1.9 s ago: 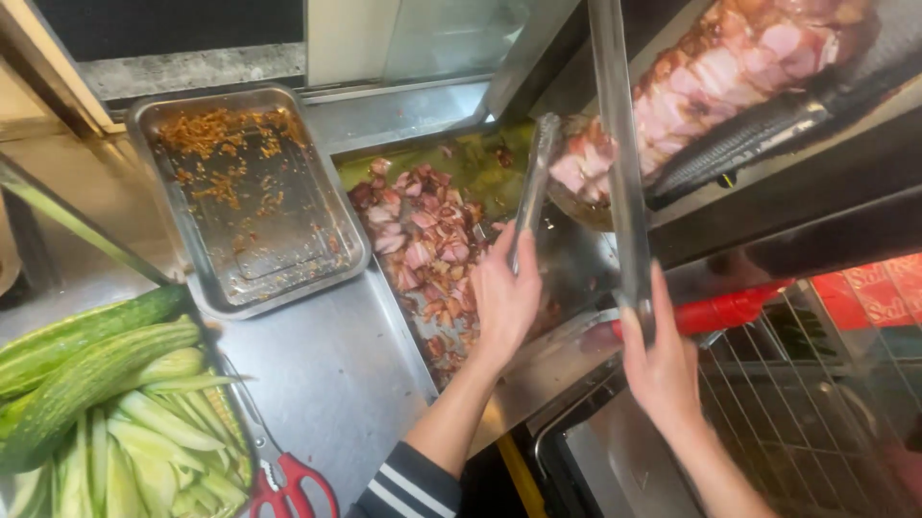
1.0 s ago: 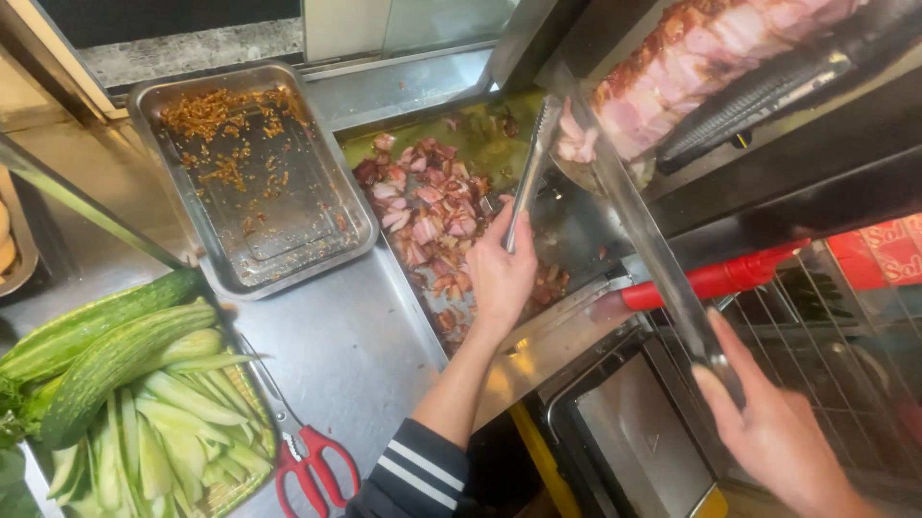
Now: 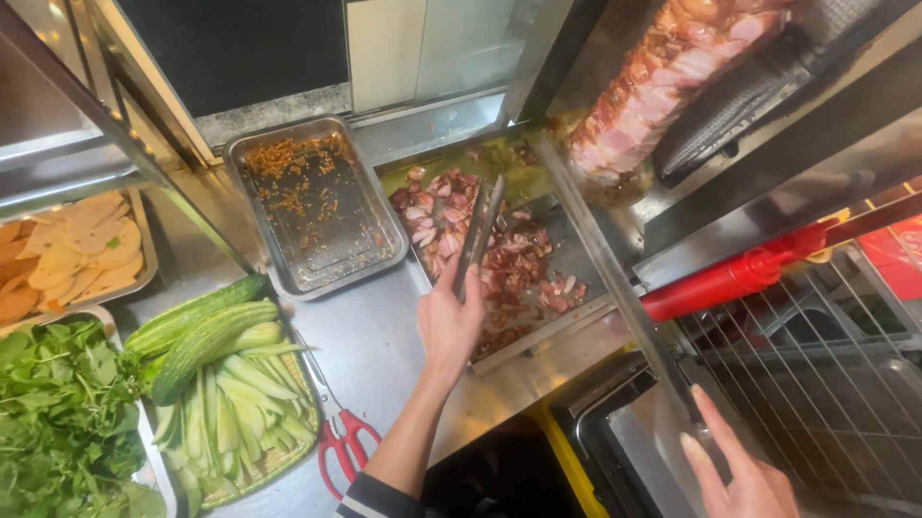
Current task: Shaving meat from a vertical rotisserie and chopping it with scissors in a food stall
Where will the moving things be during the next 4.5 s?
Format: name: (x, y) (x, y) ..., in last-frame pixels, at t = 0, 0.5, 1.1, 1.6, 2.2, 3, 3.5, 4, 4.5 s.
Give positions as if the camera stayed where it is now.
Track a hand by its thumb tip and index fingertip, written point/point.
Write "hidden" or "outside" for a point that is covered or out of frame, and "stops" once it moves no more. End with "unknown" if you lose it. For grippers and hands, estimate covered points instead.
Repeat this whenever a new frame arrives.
metal tongs: (478, 235) (573, 127) (636, 51) (636, 49) (619, 77) (585, 142) (563, 178) (531, 188) (531, 185)
long carving knife: (619, 285) (730, 118) (748, 80) (725, 87) outside (639, 68) (637, 184) (614, 175) (687, 311)
left hand: (471, 268)/(466, 247) (550, 180)/(548, 164) (610, 116)/(604, 93) (602, 111)/(607, 92) (586, 142)/(591, 121) (569, 189)/(572, 173) (551, 211)/(549, 196) (524, 223)/(518, 209) (523, 220)/(527, 208)
right hand: (689, 445)/(700, 384) (717, 334)/(762, 280) (728, 277)/(776, 223) (703, 257)/(742, 211) (675, 167)/(713, 102) (646, 218)/(674, 163) (656, 321)/(686, 274) (665, 318)/(681, 265) (753, 456)/(768, 384)

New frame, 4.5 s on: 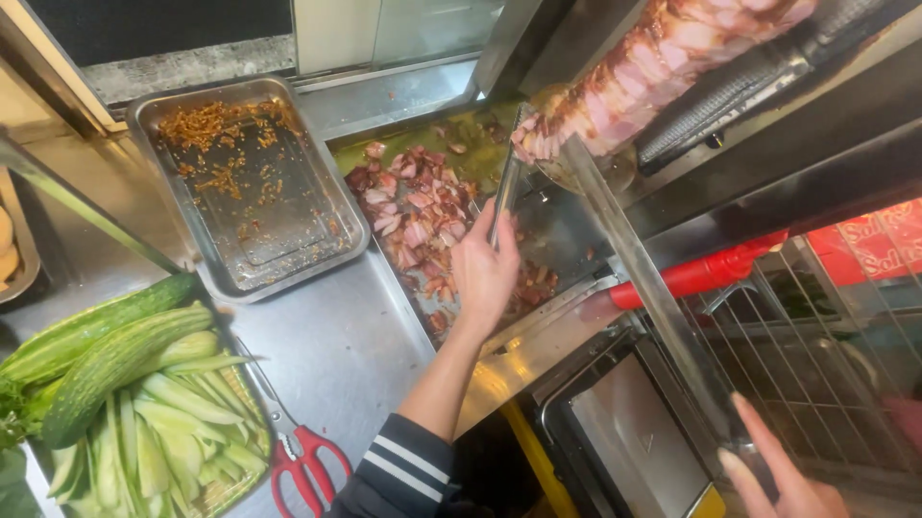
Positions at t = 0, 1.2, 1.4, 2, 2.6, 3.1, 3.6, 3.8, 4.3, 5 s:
metal tongs: (509, 176) (643, 36) (644, 28) (641, 41) (602, 99) (563, 124) (550, 157) (547, 153) (515, 165) (499, 183)
long carving knife: (663, 309) (800, 14) (783, 55) (719, 66) outside (644, 58) (625, 158) (601, 79) (608, 204) (625, 283)
left hand: (501, 215)/(503, 200) (615, 105)/(602, 77) (613, 99)/(604, 76) (608, 110)/(604, 83) (578, 145)/(579, 120) (551, 179)/(549, 158) (541, 195)/(541, 178) (536, 203)/(533, 186) (506, 209)/(499, 192) (487, 229)/(481, 204)
right hand: (726, 454)/(740, 383) (734, 238)/(792, 178) (724, 262)/(779, 210) (680, 258)/(723, 210) (654, 184)/(701, 120) (628, 233)/(664, 176) (628, 308)/(655, 258) (605, 234)/(635, 178) (642, 337)/(662, 282) (706, 439)/(714, 365)

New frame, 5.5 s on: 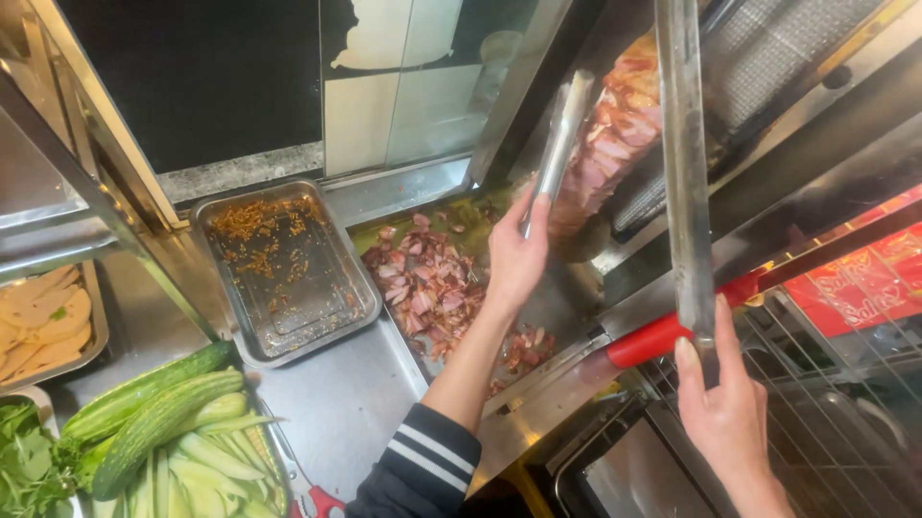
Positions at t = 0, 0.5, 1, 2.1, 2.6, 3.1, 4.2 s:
metal tongs: (558, 148) (579, 135) (563, 167) (532, 206) (522, 236) (494, 236) (493, 236)
long carving knife: (687, 173) (647, 90) (635, 178) (595, 189) (582, 238) (577, 261) (607, 307)
left hand: (544, 198)/(534, 181) (564, 182)/(564, 166) (542, 209)/(547, 197) (521, 252)/(522, 238) (512, 277)/(509, 265) (489, 272)/(487, 260) (488, 273)/(481, 251)
right hand: (682, 351)/(720, 298) (639, 315)/(671, 267) (628, 318)/(658, 272) (605, 328)/(630, 283) (605, 372)/(627, 328) (632, 395)/(643, 337) (674, 456)/(683, 394)

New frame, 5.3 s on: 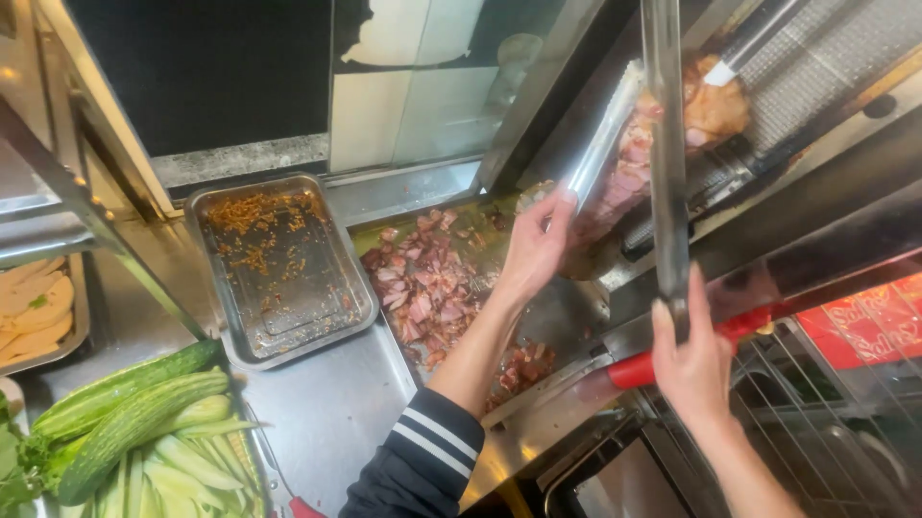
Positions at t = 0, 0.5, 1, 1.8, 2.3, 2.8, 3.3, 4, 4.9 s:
metal tongs: (599, 141) (588, 172) (540, 211) (513, 247) (503, 252) (502, 246) (454, 313) (445, 417) (415, 415)
long carving knife: (667, 151) (641, 116) (614, 176) (585, 246) (582, 276) (610, 334) (532, 388) (494, 401) (547, 383)
left hand: (572, 199)/(579, 189) (559, 224)/(564, 209) (529, 256)/(529, 243) (500, 288)/(494, 269) (489, 288)/(487, 275) (489, 280)/(487, 269) (443, 360)/(428, 322) (445, 462)/(429, 445) (406, 452)/(393, 437)
right hand: (647, 314)/(681, 267) (629, 253)/(663, 196) (619, 315)/(646, 264) (608, 383)/(632, 335) (625, 411)/(640, 358) (669, 489)/(677, 418) outside/(581, 456) outside/(535, 477) (562, 481)/(570, 445)

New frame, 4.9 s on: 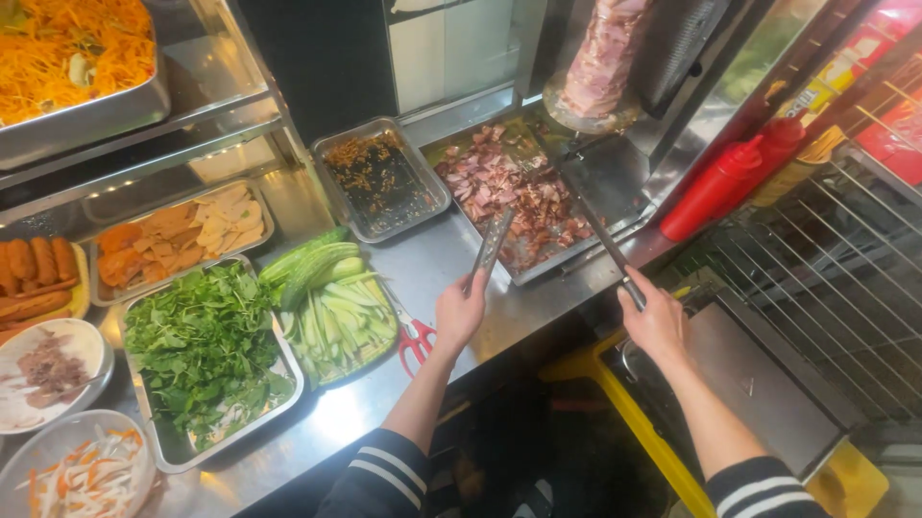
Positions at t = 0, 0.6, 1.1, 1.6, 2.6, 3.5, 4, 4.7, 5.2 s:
metal tongs: (488, 250) (481, 232) (519, 251) (501, 249) (558, 414) (598, 371) (634, 332) (520, 167) (504, 170)
long carving knife: (594, 223) (553, 269) (779, 447) outside hidden hidden hidden hidden hidden
left hand: (484, 268)/(477, 276) (476, 251)/(471, 259) (509, 276)/(492, 263) (497, 269)/(478, 274) (544, 443)/(529, 427) (475, 488)/(466, 459) (554, 455)/(567, 433) (475, 306)/(476, 290) (436, 272)/(446, 261)
right hand: (617, 296)/(622, 271) (596, 370)/(594, 339) outside outside (556, 445)/(555, 450) (550, 411)/(559, 419) (631, 367)/(650, 343) (534, 185)/(535, 163) (525, 203)/(522, 174)

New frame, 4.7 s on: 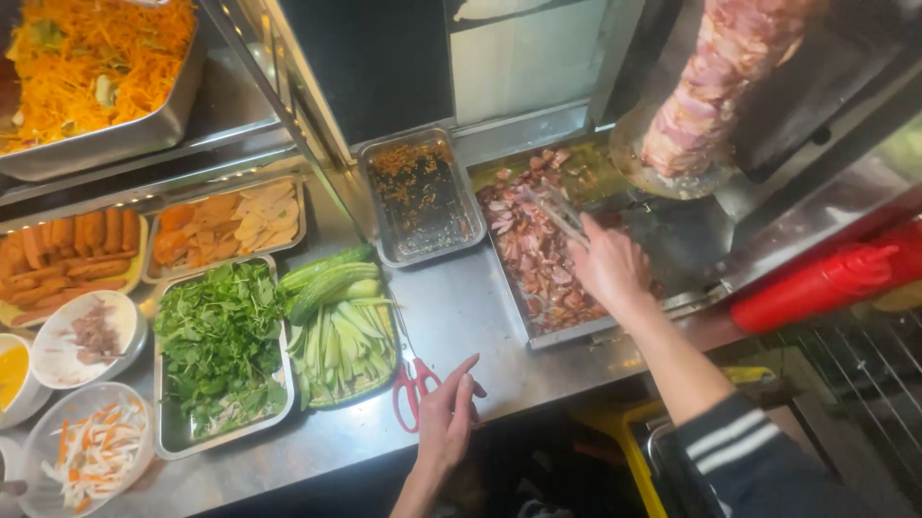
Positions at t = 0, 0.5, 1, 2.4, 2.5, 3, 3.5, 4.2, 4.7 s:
metal tongs: (562, 219) (547, 215) (561, 273) (496, 266) (526, 259) (563, 265) (557, 238) (536, 275) (531, 296)
red-handled scissors: (411, 367) (411, 367) (411, 367) (635, 340) (677, 328) (628, 284) (620, 262) (608, 299) (628, 324)
left hand: (467, 378)/(476, 355) (432, 332)/(451, 316) (487, 312)/(501, 320) (488, 287)/(483, 292) (521, 284)/(511, 291) (560, 290)/(548, 301) (553, 260)/(545, 275) (530, 293)/(523, 311) (521, 314)/(518, 335)
right hand: (573, 244)/(581, 216) (562, 258)/(568, 222) (565, 309)/(584, 282) (625, 369)/(643, 349) (668, 343)/(678, 345) (617, 304)/(632, 313) (601, 285)/(627, 292) (591, 311)/(615, 337) (604, 334)/(632, 348)

